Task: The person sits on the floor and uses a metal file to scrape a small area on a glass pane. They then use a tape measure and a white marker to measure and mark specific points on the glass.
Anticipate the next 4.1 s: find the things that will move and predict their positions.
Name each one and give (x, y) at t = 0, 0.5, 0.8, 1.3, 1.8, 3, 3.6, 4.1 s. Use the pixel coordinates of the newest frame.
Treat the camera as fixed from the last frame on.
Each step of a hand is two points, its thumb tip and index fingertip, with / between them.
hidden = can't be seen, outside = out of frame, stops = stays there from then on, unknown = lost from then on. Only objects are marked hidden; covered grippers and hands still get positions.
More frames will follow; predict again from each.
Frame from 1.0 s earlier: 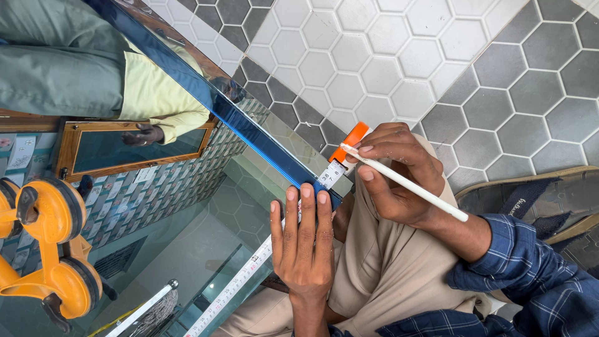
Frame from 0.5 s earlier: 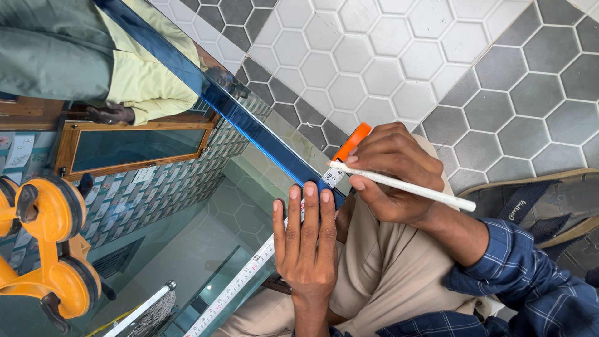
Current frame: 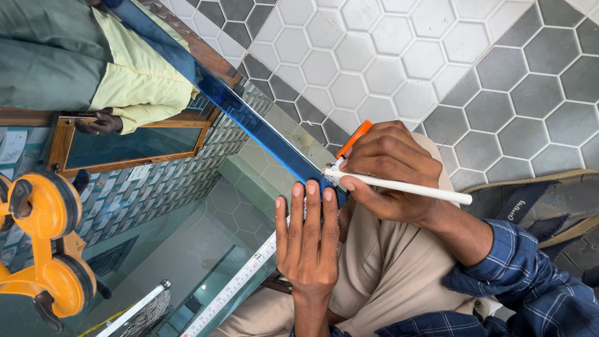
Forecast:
white marker pen: (399, 186) (394, 187) (389, 188) (386, 189) (385, 202) (372, 196) (371, 191) (447, 171)
right hand: (341, 177)/(349, 172) (337, 177)/(344, 175) (332, 179)/(342, 173) (331, 180)/(337, 172) (331, 184)/(337, 180) (332, 188)/(334, 180) (330, 191)/(331, 176) (365, 167)/(369, 155)

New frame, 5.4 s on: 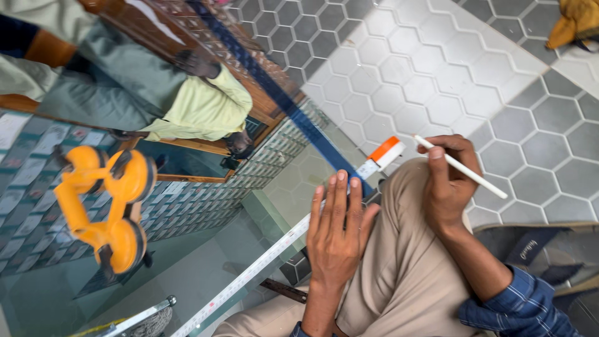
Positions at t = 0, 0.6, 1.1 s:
white marker pen: (461, 167) (317, 163) (190, 159)
left hand: (373, 206)/(354, 180) (359, 290)/(356, 277) (359, 279)/(359, 265)
right hand: (439, 141)/(437, 136) (406, 123)/(438, 114) (275, 268)/(290, 234)

